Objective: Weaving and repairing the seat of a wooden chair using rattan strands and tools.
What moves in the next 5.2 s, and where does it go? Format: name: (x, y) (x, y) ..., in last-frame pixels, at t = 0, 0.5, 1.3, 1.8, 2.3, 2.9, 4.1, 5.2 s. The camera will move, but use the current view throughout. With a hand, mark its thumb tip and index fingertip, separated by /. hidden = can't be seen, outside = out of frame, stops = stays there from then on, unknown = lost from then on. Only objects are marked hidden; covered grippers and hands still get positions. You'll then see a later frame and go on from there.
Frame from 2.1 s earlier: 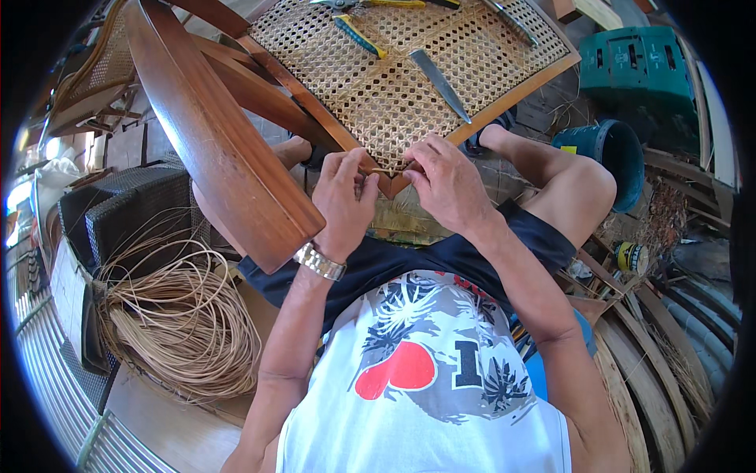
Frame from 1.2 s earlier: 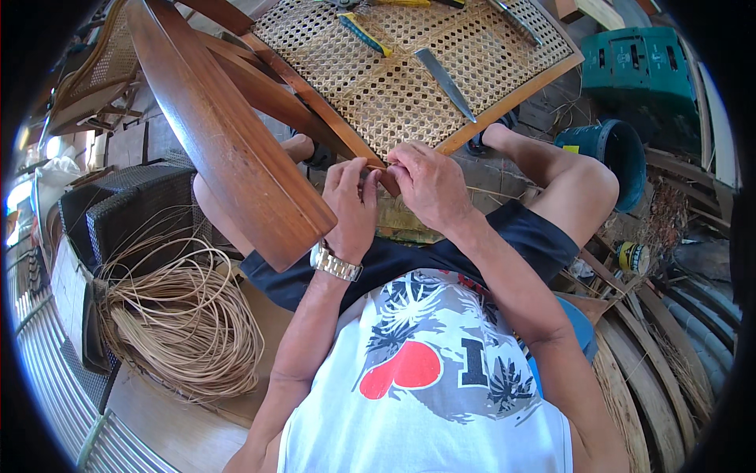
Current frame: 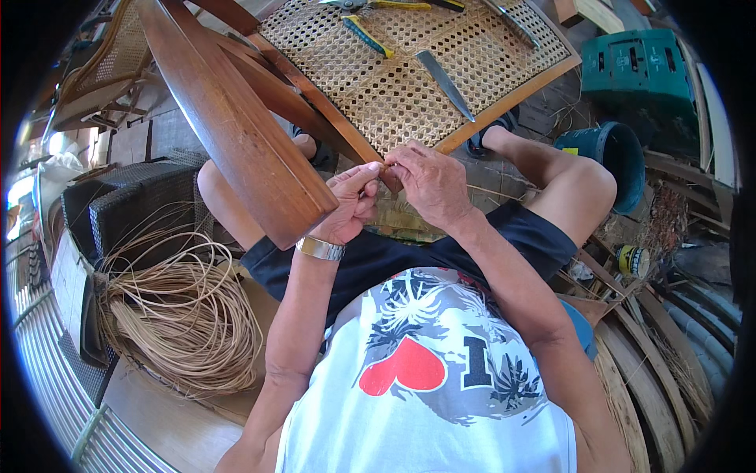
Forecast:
thin rattan strand: (470, 186) (470, 183) (420, 172) (416, 175) (482, 184) (473, 176) (473, 190) (478, 183)
left hand: (372, 166)/(380, 167) (379, 165)/(386, 166) (385, 178)/(377, 160) (381, 175)/(374, 164) (394, 189)/(385, 166) (396, 188)/(386, 166) (371, 171)/(350, 161) (390, 158)/(394, 148)
right hand: (396, 170)/(395, 165) (396, 173)/(397, 167) (422, 177)/(424, 166) (419, 178)/(423, 172) (417, 179)/(420, 175) (409, 177)/(414, 171) (408, 174)/(413, 172) (412, 168)/(417, 163)

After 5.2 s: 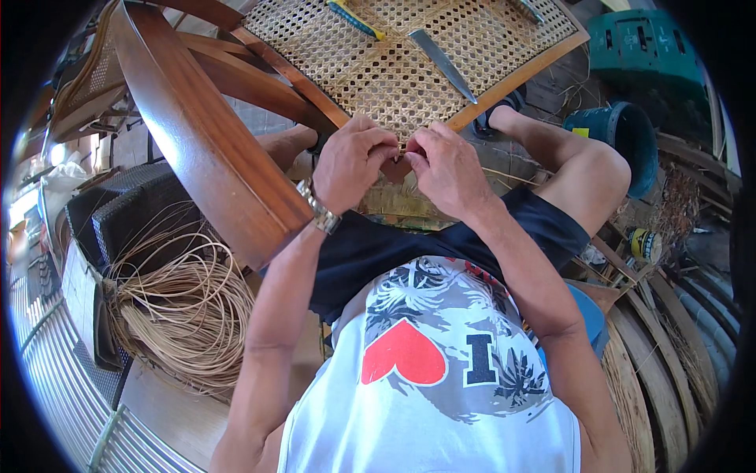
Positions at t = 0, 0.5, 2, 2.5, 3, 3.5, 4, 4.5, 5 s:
thin rattan strand: (483, 169) (490, 166) (493, 162) (499, 165) (497, 167) (501, 164) (495, 149) stops
left hand: (388, 146)/(392, 135) (395, 152)/(403, 147) (395, 154)/(399, 144) (387, 206)/(380, 183) (408, 139)/(396, 127) (407, 152)/(404, 128) (391, 151)/(394, 130) (381, 179)/(392, 152) (375, 174)/(375, 147)

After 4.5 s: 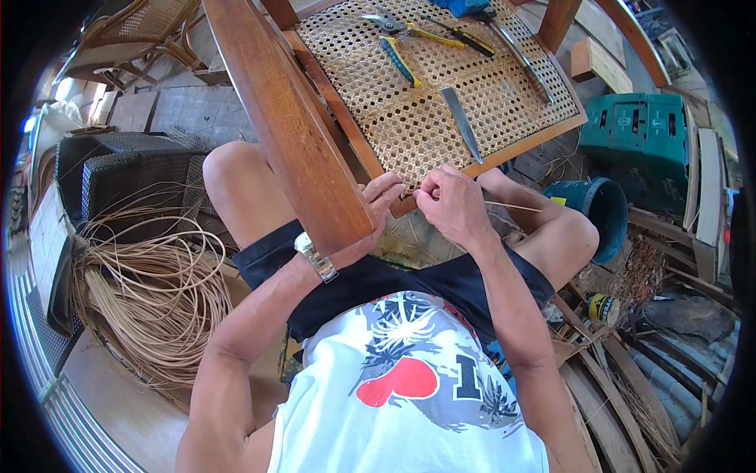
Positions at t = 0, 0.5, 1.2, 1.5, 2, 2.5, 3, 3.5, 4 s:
yellow and green pruning shears: (404, 40) (404, 40) (404, 40) (404, 40) (404, 40) (397, 38) (479, 214) (450, 257) (451, 254)
thin rattan strand: (487, 202) (487, 203) (491, 208) (493, 206) (463, 213) (461, 214) (449, 209) (462, 215) (469, 214)
left hand: (382, 211)/(398, 189) (379, 206)/(386, 181) (395, 199)/(400, 189) (408, 201)/(410, 192) (409, 200)/(408, 194) (399, 199)/(408, 195) (400, 202)/(411, 190) (472, 209)/(469, 191) (443, 215)/(451, 205)
right hand: (423, 193)/(430, 196) (422, 192)/(430, 196) (427, 196)/(430, 194) (432, 198)/(432, 197) (469, 138)/(481, 119) (401, 67)/(409, 19) (488, 259)/(478, 202) (448, 281)/(443, 245) (449, 275)/(446, 245)

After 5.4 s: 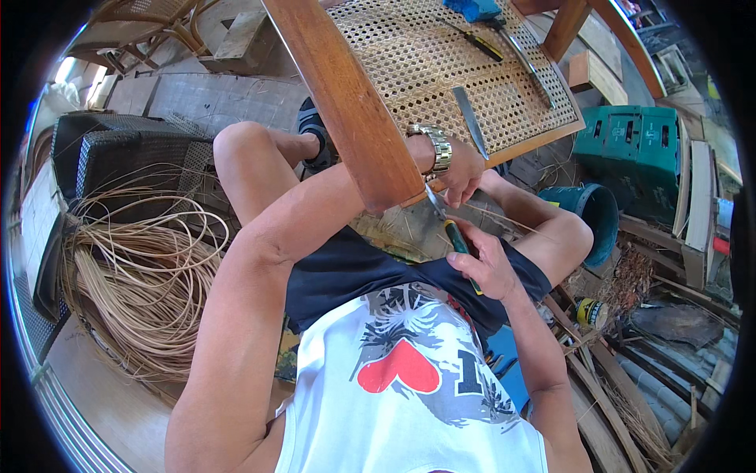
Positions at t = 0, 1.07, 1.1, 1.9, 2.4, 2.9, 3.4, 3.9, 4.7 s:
yellow and green pruning shears: (451, 232) (481, 97) stops
thin rattan strand: (482, 209) (429, 237) (430, 234) (418, 230) (414, 212) (410, 210) (414, 204) (446, 217) (501, 242)
left hand: (448, 208)/(458, 199) (410, 225)/(410, 219) (412, 217)/(412, 212) (409, 187)/(413, 183) (409, 189)/(411, 182) (408, 188)/(411, 182) (408, 186)/(405, 182) (405, 183)/(398, 179) (407, 182)/(412, 175)
right hand: (452, 261)/(448, 228) (436, 243)/(437, 219) (438, 235)/(439, 219) (436, 200)/(420, 194) (416, 220)/(424, 193) (413, 217)/(419, 189) (420, 212)/(420, 189) (452, 199)/(445, 186) (531, 170)/(511, 156)

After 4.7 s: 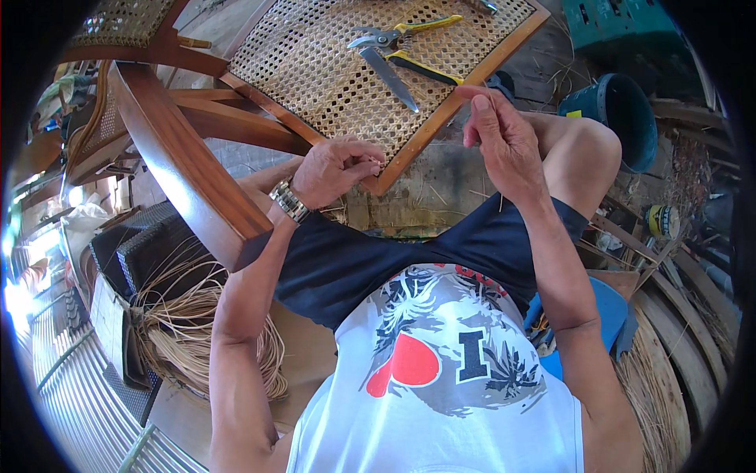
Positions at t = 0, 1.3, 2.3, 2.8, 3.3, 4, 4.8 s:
black and yellow screwdriver: outside outside outside (427, 91) (416, 148) (382, 1) outside
metal-handled hammer: (486, 6) (486, 6) (486, 6) (486, 6) (486, 6) (486, 6) outside
thin rattan strand: (484, 195) hidden hidden (445, 184) hidden hidden hidden
left hand: (376, 168)/(380, 159) (375, 170)/(373, 161) (381, 164)/(384, 156) (387, 173)/(382, 164) (363, 154)/(336, 148) (389, 163)/(362, 147) (390, 169)/(364, 145)
right hand: (477, 99)/(456, 92) (422, 142)/(425, 134) (378, 2)/outside (417, 114)/(405, 101) (392, 169)/(395, 145) (387, 9)/outside outside

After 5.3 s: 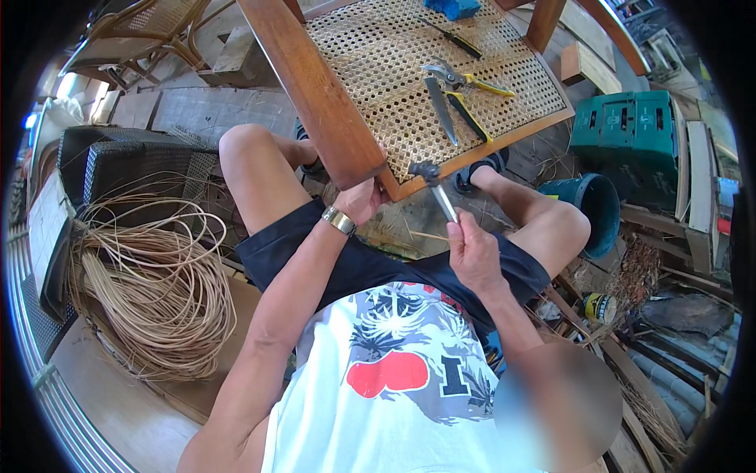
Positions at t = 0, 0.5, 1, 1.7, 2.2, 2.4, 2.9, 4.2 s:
metal-handled hammer: (441, 196) (431, 195) (451, 175) (487, 65) (508, 59) stops
thin rattan strand: (432, 236) (425, 226) (438, 205) hidden hidden hidden (413, 211) hidden
left hand: (380, 147)/(394, 155) (381, 145)/(398, 155) (377, 152)/(393, 156) (402, 175)/(392, 164) (410, 193)/(396, 173) (414, 208)/(399, 171) (408, 183)/(399, 181) (313, 153)/(315, 152)
right hand: (450, 224)/(454, 212) (444, 218)/(448, 196) (460, 203)/(459, 183) (487, 86)/(495, 83) (510, 84)/(517, 79) (505, 145)/(502, 137) (447, 183)/(429, 175) (481, 199)/(480, 198)

